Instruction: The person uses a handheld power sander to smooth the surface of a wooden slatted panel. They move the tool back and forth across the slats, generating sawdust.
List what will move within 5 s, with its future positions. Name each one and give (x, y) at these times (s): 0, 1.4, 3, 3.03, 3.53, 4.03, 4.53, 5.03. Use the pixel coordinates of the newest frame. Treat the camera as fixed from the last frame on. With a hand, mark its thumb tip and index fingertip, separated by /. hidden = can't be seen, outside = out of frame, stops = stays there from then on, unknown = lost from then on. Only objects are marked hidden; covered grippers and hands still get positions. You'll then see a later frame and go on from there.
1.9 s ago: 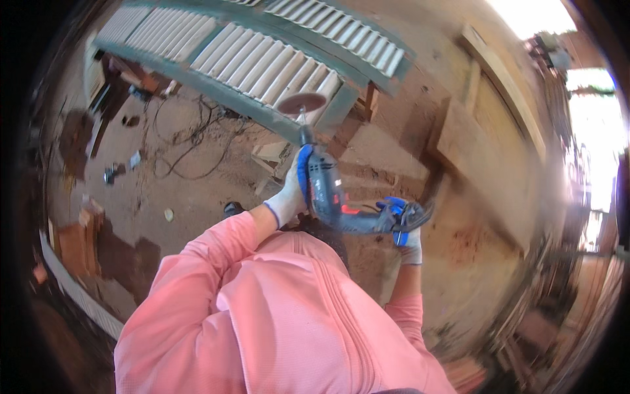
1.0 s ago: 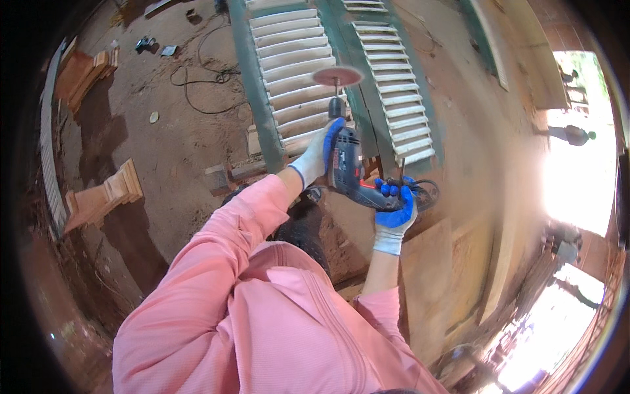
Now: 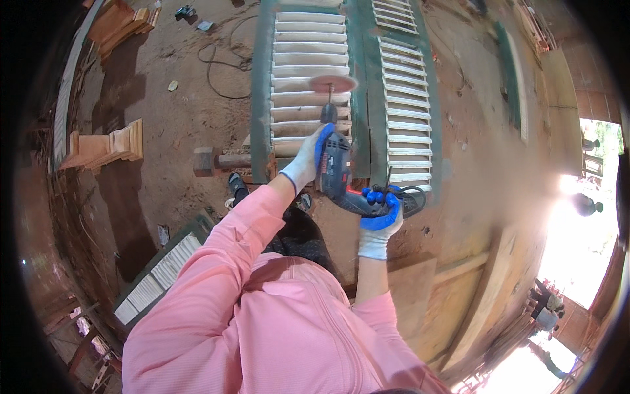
dark blue power drill with sanding disc: (336, 169) (313, 163) (329, 163) (332, 165) (340, 172) (307, 179) (298, 171) (312, 180)
left hand: (329, 124)/(341, 135) (303, 120)/(317, 131) (319, 119)/(332, 131) (322, 119)/(335, 131) (333, 128)/(345, 140) (298, 138)/(310, 147) (287, 126)/(300, 136) (299, 137)/(313, 147)
right hand: (391, 197)/(391, 188) (369, 177)/(369, 168) (385, 177)/(384, 169) (388, 178)/(386, 170) (395, 196)/(393, 186) (365, 198)/(361, 187) (357, 191)/(353, 180) (372, 191)/(368, 181)

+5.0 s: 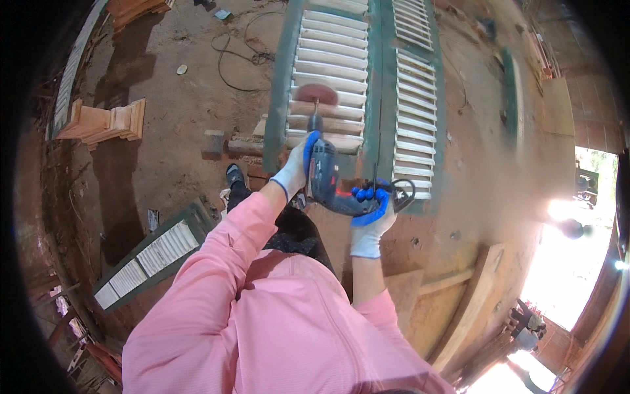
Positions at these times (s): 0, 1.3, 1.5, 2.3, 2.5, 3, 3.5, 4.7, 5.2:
dark blue power drill with sanding disc: (324, 174) (346, 157) (343, 156) (367, 165) (364, 167) (345, 161) (354, 168) (318, 188) (340, 187)
left hand: (315, 131)/(328, 143) (326, 118)/(349, 127) (323, 118)/(344, 126) (353, 125)/(371, 136) (348, 125)/(367, 136) (327, 121)/(349, 130) (335, 123)/(358, 138) (308, 144)/(322, 156) (340, 145)/(347, 153)
right hand: (382, 191)/(379, 180) (411, 136)/(403, 133) (407, 133)/(402, 126) (431, 156)/(427, 149) (427, 156)/(423, 149) (413, 143)/(407, 138) (426, 169)/(420, 158) (375, 207)/(373, 199) (394, 214)/(388, 205)

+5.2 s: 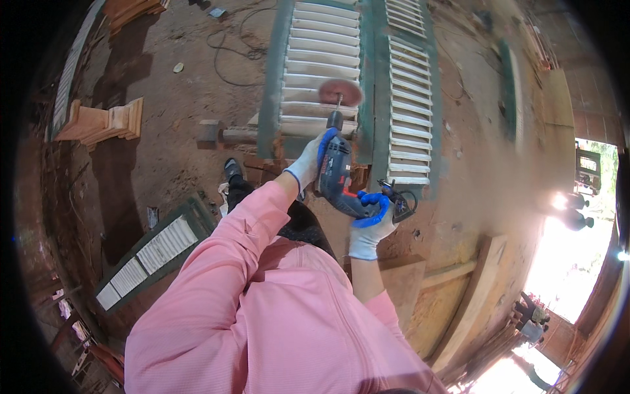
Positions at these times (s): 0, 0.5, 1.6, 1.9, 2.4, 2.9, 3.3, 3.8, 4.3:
dark blue power drill with sanding disc: (335, 171) (322, 172) (331, 173) (312, 168) (348, 175) (343, 186) (306, 178) (298, 178) (301, 186)
left hand: (334, 130)/(341, 138) (316, 128)/(327, 140) (326, 130)/(336, 138) (298, 124)/(313, 135) (346, 129)/(355, 138) (345, 140)/(353, 147) (302, 132)/(313, 142) (294, 133)/(305, 144) (294, 140)/(303, 148)
right hand: (390, 197)/(384, 189) (375, 193)/(373, 185) (387, 195)/(384, 185) (370, 185)/(368, 179) (397, 201)/(396, 193) (392, 218)/(393, 209) (363, 206)/(364, 197) (360, 203)/(359, 193) (359, 210)/(359, 201)

